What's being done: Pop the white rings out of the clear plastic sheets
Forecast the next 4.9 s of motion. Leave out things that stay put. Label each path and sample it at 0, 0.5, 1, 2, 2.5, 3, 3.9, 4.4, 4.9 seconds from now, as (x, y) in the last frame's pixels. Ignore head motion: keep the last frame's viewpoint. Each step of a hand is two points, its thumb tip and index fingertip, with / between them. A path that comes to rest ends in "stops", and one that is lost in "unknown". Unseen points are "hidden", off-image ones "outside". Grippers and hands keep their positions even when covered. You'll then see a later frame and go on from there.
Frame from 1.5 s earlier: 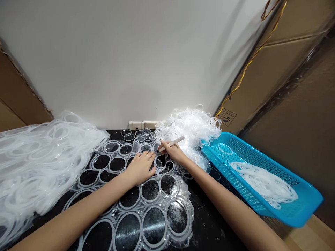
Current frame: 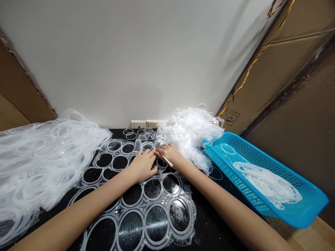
white-handled craft knife: (166, 160) (191, 131) (164, 142) (163, 147) (163, 154) (188, 121) (151, 149) (152, 155) (177, 132)
left hand: (158, 164)/(157, 157) (156, 163)/(158, 154) (148, 166)/(148, 158) (146, 164)/(148, 157) (143, 164)/(148, 156) (139, 160)/(143, 152) (136, 165)/(139, 159) stops
right hand: (153, 152)/(156, 155) (185, 125)/(185, 127) (151, 140)/(147, 149) (148, 148)/(148, 152) (151, 145)/(149, 145) (180, 118)/(182, 123) (137, 148)/(136, 155) (136, 154)/(136, 157) (170, 126)/(168, 125)

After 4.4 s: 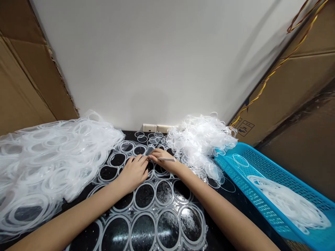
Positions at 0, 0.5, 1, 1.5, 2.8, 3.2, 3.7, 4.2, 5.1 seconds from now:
white-handled craft knife: (163, 160) (188, 139) (157, 140) (152, 147) (183, 119) (149, 128) (144, 142) (141, 145) (137, 152)
clear plastic sheet of white rings: (146, 186) (145, 186) (145, 184) (144, 185) (141, 183) (142, 183) (141, 183) stops
left hand: (147, 168)/(150, 162) (148, 170)/(151, 162) (142, 169)/(139, 158) (142, 169)/(138, 158) (133, 158)/(133, 150) (133, 161)/(132, 153) (133, 162)/(132, 155) (133, 162)/(131, 155) (133, 162)/(130, 152)
right hand: (149, 157)/(147, 160) (182, 132)/(179, 131) (144, 140)/(142, 147) (140, 147)/(137, 154) (179, 123)/(184, 130) (139, 128)/(137, 142) (132, 141)/(129, 150) (130, 144)/(129, 151) (130, 146)/(131, 146)

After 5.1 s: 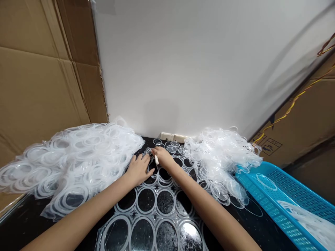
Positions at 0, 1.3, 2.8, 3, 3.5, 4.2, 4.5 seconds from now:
white-handled craft knife: (157, 159) (205, 139) outside outside outside outside outside
clear plastic sheet of white rings: (164, 190) (168, 191) (174, 202) (168, 201) (162, 199) stops
left hand: (153, 168)/(150, 158) (150, 166)/(150, 160) (230, 184)/(229, 176) outside outside outside outside
right hand: (151, 152)/(151, 153) (211, 142)/(208, 141) (323, 180)/(281, 187) (292, 241)/(259, 235) outside outside outside

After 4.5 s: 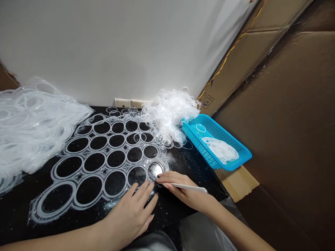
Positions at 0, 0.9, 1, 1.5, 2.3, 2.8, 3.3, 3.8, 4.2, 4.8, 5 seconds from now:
white-handled craft knife: (183, 187) (181, 182) (181, 184) (177, 192) (174, 160) (160, 168) (164, 171) (159, 178) (160, 213) (154, 180) (159, 182)
white silicone ring: (155, 171) (155, 171) (155, 171) (155, 173) (152, 176) (142, 184) (118, 180) (125, 209) stops
left hand: (156, 214)/(157, 195) (156, 220)/(158, 197) (156, 221)/(158, 197) (151, 218)/(158, 197) (142, 181)/(152, 172) (136, 183)/(143, 186) (121, 189)/(138, 183) (125, 215)/(138, 202) (128, 219)/(137, 205) (125, 223)/(139, 209) (120, 216)/(136, 203)
right hand: (165, 187)/(155, 184) (165, 182)/(157, 186) (165, 183)/(156, 185) (165, 179)/(156, 170) (165, 161)/(150, 167) (155, 165)/(144, 174) (150, 171)/(141, 179) (144, 179)/(139, 189) (136, 201)/(130, 194) (137, 182)/(129, 180) (139, 186)/(131, 188)

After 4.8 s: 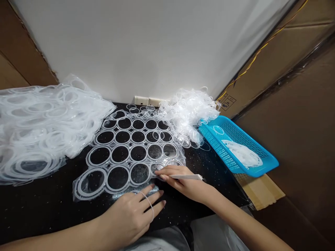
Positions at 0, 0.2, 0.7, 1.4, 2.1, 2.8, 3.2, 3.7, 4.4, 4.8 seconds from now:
white-handled craft knife: (180, 177) (184, 179) (185, 179) (176, 203) (163, 180) (165, 216) (158, 179) (139, 175) (118, 232) (128, 188)
white silicone ring: (148, 203) (147, 201) (148, 201) (148, 200) (124, 214) (127, 213) (127, 211) (95, 222) (94, 217) (97, 212)
left hand: (153, 213)/(164, 202) (149, 206)/(162, 196) (152, 208)/(160, 198) (154, 214)/(161, 196) (139, 226)/(147, 204) (138, 231)/(146, 206) (140, 229)/(148, 202) (116, 230)/(123, 205) (118, 231)/(119, 207) (119, 235)/(123, 201)
right hand: (163, 177)/(154, 174) (166, 181)/(156, 181) (168, 181)/(160, 184) (160, 185)/(151, 176) (146, 184)/(138, 187) (140, 201)/(134, 190) (139, 174)/(134, 169) (118, 181)/(112, 185) (104, 205)/(101, 192) (106, 186)/(100, 184)

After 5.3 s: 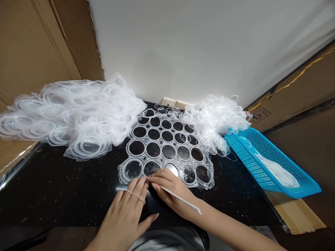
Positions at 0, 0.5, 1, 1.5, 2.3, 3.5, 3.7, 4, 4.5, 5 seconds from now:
white-handled craft knife: (176, 197) (169, 196) (185, 174) (175, 145) (154, 144) (176, 137) (172, 144) (171, 146) (160, 173) (175, 136)
white silicone ring: (132, 194) (134, 193) (134, 192) (136, 167) (121, 166) (133, 160) (134, 163) stops
left hand: (154, 210)/(147, 183) (148, 205)/(149, 184) (147, 204)/(150, 184) (153, 177)/(150, 158) (141, 174)/(134, 157) (145, 168)/(146, 154) (149, 171)/(149, 157) (149, 172)/(149, 158) (146, 171)/(147, 159) (145, 170)/(148, 156)
right hand: (154, 184)/(146, 180) (157, 175)/(150, 165) (165, 173)/(155, 173) (160, 148)/(154, 151) (138, 150)/(134, 154) (161, 141)/(154, 145) (159, 146)/(152, 151) (157, 149)/(152, 153) (149, 162)/(144, 156) (164, 136)/(158, 138)

